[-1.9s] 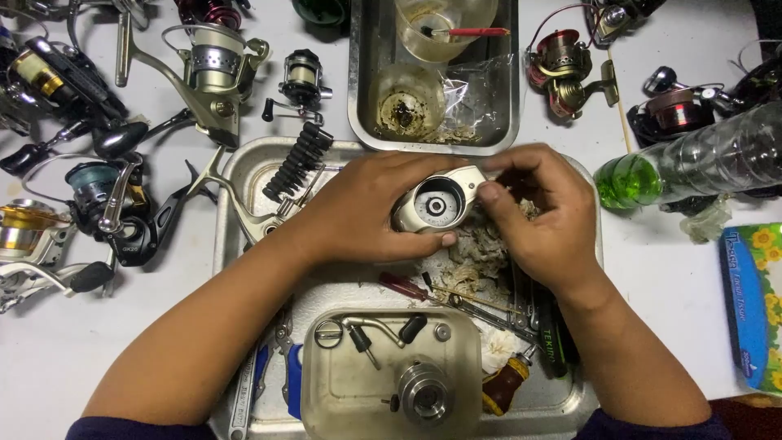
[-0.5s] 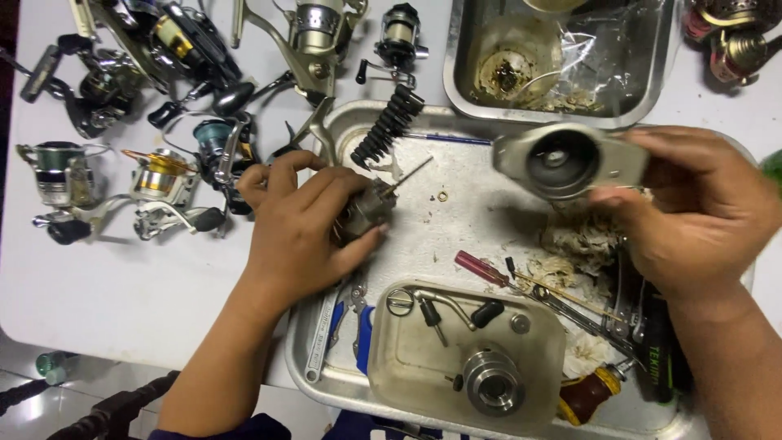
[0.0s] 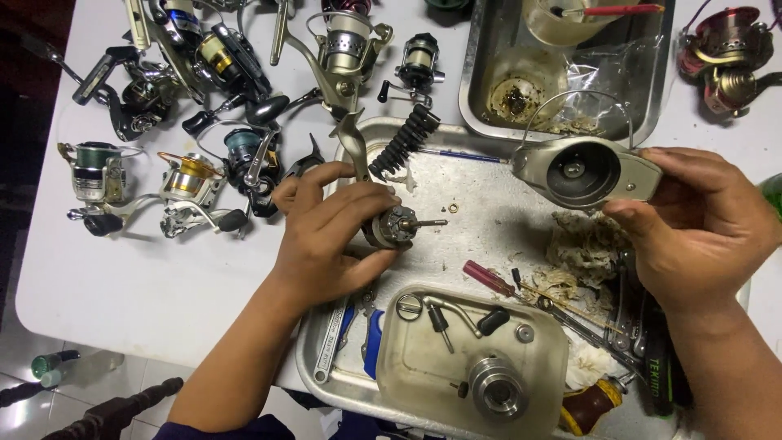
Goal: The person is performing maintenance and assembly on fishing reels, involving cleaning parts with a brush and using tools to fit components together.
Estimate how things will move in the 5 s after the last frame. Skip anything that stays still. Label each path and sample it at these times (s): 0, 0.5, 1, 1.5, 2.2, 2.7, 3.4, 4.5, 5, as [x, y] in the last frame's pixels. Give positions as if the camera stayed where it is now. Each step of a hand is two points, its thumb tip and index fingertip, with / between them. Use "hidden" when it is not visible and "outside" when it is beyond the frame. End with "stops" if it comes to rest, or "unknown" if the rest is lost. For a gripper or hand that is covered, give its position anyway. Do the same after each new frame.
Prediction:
silver reel rotor with bail wire: [584, 171] [578, 169] [581, 163] [589, 154] [527, 248] [180, 222] [217, 210] hidden [391, 155]
silver reel body with shaft: [381, 214] [375, 222] [365, 217] [364, 221] [330, 231] [341, 238] [399, 332] [418, 343] [418, 343]
left hand: [399, 239]/[390, 201] [394, 245]/[368, 216] [391, 244]/[354, 224] [393, 248]/[352, 223] [554, 298]/[570, 212] [187, 229]/[177, 227] [155, 199]/[190, 168] unknown
right hand: [609, 206]/[653, 160] [617, 198]/[647, 156] [645, 176]/[636, 168] [660, 141]/[650, 166] [496, 276]/[540, 227] [396, 248]/[349, 209] [416, 370]/[413, 321] [448, 383]/[447, 337] [568, 267]/[543, 235]

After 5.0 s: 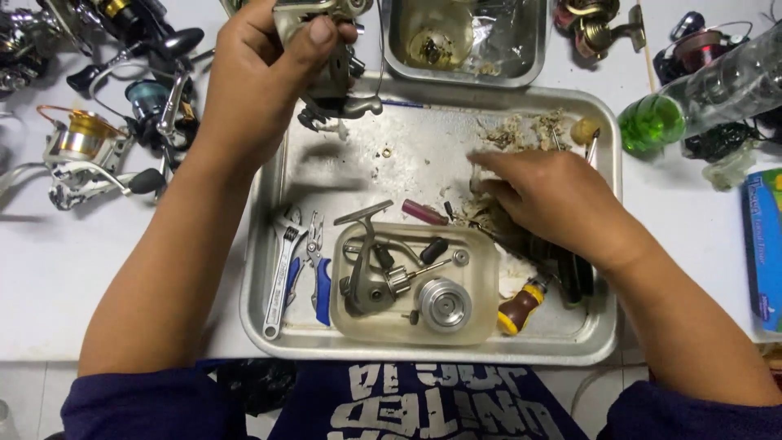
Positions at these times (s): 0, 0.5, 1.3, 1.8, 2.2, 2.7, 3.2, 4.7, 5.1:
silver reel rotor with bail wire: [328, 59] [297, 88] [272, 97] [313, 109] [314, 101] [337, 110] [219, 114] [301, 3] [410, 27]
silver reel body with shaft: [370, 275] [367, 276] [420, 189] [517, 118] [527, 118] [527, 117] [443, 102] hidden [307, 93]
black screwdriver bit holder strip: [336, 84] [339, 76] [328, 93] [342, 75] [341, 89] [350, 100] [348, 107] stops
left hand: [328, 27]/[341, 28] [267, 40]/[252, 54] [283, 68]/[286, 77] [347, 102]/[294, 109] [327, 75]/[311, 97] [316, 67]/[331, 69] [158, 73]/[221, 72] outside outside
right hand: [492, 184]/[470, 158] [394, 317]/[392, 278] [431, 227]/[436, 183] [511, 149]/[539, 108] [521, 149]/[553, 105] [522, 155]/[552, 102] [442, 149]/[458, 91] [432, 137]/[452, 143] [467, 169]/[489, 174]

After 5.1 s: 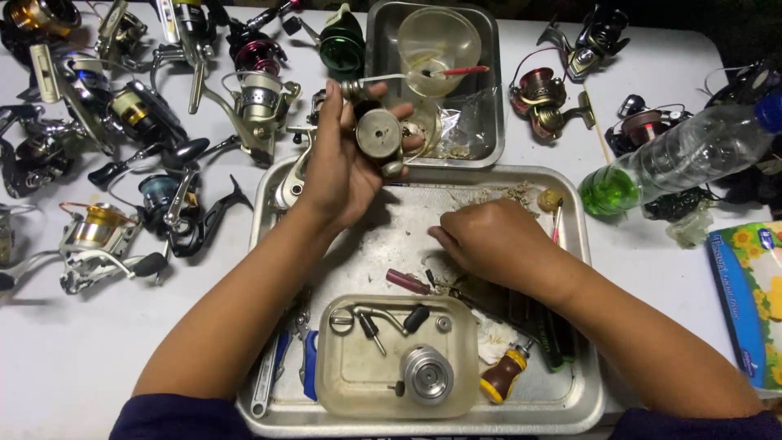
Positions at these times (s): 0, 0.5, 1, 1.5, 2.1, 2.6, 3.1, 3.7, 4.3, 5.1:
silver reel rotor with bail wire: [378, 131] [369, 142] [374, 140] [376, 140] [386, 149] [396, 160] [416, 181] [408, 187] [407, 186] [396, 150]
small dirty tissue scrap: hidden hidden hidden hidden [479, 212] [457, 162] [419, 169] [402, 183] [403, 171] [495, 158]
left hand: [330, 90]/[387, 90] [328, 107]/[372, 101] [346, 119]/[369, 94] [346, 119]/[365, 110] [348, 123]/[376, 100] [367, 138]/[393, 118] [397, 159]/[419, 132] [395, 153]/[420, 132] [396, 149]/[421, 140] [381, 143]/[385, 115]
right hand: [440, 239]/[461, 242] [461, 186]/[460, 146] [552, 126]/[580, 75] [489, 232]/[481, 224] [479, 213]/[481, 209] [477, 164]/[476, 153] [439, 173]/[426, 161] [409, 198]/[402, 188] [413, 180]/[408, 174] [510, 148]/[494, 141]

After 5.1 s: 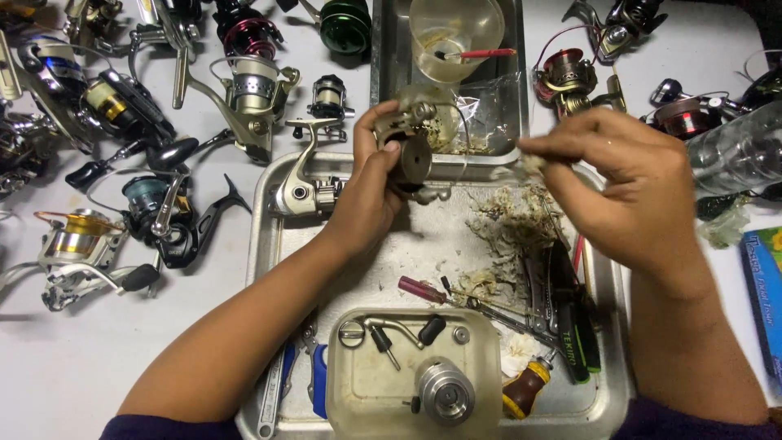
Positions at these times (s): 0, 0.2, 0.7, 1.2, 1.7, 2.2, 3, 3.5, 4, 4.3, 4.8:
silver reel rotor with bail wire: [411, 153] [401, 147] [445, 167] [456, 196] [445, 213] [453, 220] [448, 223] [454, 234] [445, 229] [436, 219] [430, 217]
small dirty tissue scrap: [528, 165] [520, 236] hidden hidden hidden hidden hidden hidden hidden hidden hidden
long screwdriver with red handle: hidden hidden hidden hidden hidden hidden [602, 308] [601, 292] [647, 293] [560, 294] [549, 296]
left hand: [394, 145]/[398, 112] [403, 145]/[388, 98] [454, 194]/[433, 137] [443, 187]/[433, 124] [448, 198]/[452, 148] [452, 207]/[464, 183] [456, 201]/[451, 200] [458, 207]/[452, 212] [441, 205]/[450, 205] [448, 215]/[455, 201] [453, 219]/[456, 197]
right hand: [546, 154]/[528, 145] [534, 222]/[510, 221] [494, 192]/[499, 136] [486, 186]/[485, 159] [530, 232]/[526, 164] [596, 291]/[603, 285] [597, 307]/[594, 303] [597, 294]/[595, 292] [668, 313]/[655, 287] [593, 335]/[583, 303] [577, 335]/[566, 305]

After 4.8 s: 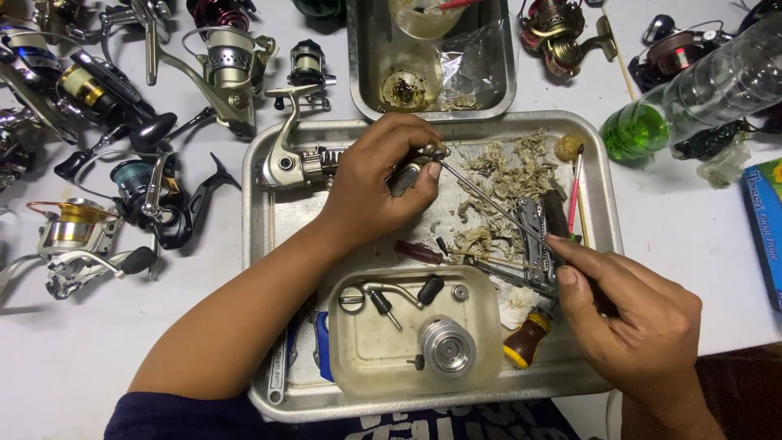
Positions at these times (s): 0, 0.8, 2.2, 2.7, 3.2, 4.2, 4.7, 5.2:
silver reel rotor with bail wire: [413, 169] [432, 200] [437, 186] [440, 188] [458, 193] [388, 225] [384, 197] [380, 209]
long screwdriver with red handle: [538, 236] [511, 249] [508, 249] [504, 247] [512, 255] [481, 269] [479, 250] [473, 266]
left hand: [436, 168]/[438, 146] [453, 200]/[454, 175] [455, 201]/[458, 183] [459, 200]/[459, 176] [474, 202]/[472, 171] [402, 251]/[409, 223] [397, 232]/[396, 221] [390, 246]/[393, 232]
right hand: [566, 271]/[555, 244] [547, 295]/[516, 256] [534, 289]/[521, 250] [534, 291]/[507, 246] [551, 294]/[512, 255] [521, 287]/[481, 273] [511, 259]/[476, 255] [515, 279]/[476, 263]

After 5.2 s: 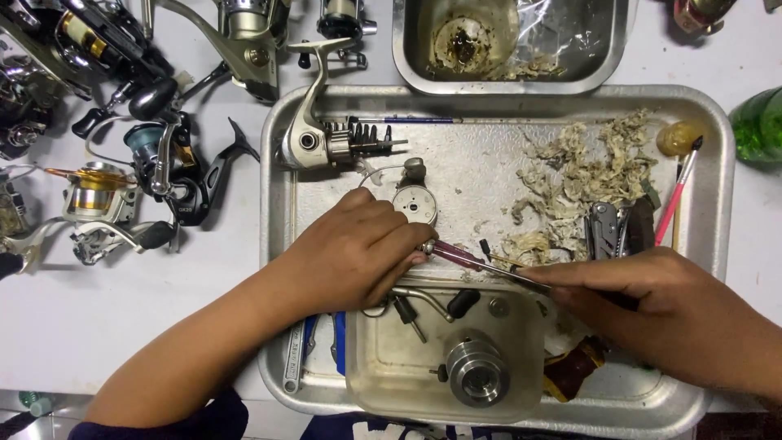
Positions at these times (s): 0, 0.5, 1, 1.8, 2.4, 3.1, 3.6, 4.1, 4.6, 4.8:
silver reel rotor with bail wire: [413, 207] [417, 207] [414, 205] [412, 203] [416, 201] [440, 193] [425, 165] [412, 168] [410, 158] [409, 160]
long screwdriver with red handle: [519, 277] [504, 279] [497, 275] [498, 269] [507, 262] [565, 283] [564, 244] [568, 262] [576, 258] [574, 256]
left hand: [420, 254]/[426, 237] [415, 256]/[431, 239] [394, 251]/[427, 235] [404, 248]/[431, 233] [409, 246]/[433, 234] [447, 264]/[461, 236] [426, 231]/[442, 204] [421, 230]/[431, 206] [418, 224]/[429, 199] [421, 225]/[430, 198]
right hand: [570, 303]/[524, 273] [569, 321]/[520, 273] [573, 328]/[514, 273] [565, 286]/[513, 263] [573, 284]/[521, 264] [661, 303]/[570, 274] [682, 296]/[593, 236] [659, 318]/[597, 257] [640, 297]/[619, 259] [627, 281]/[616, 250]

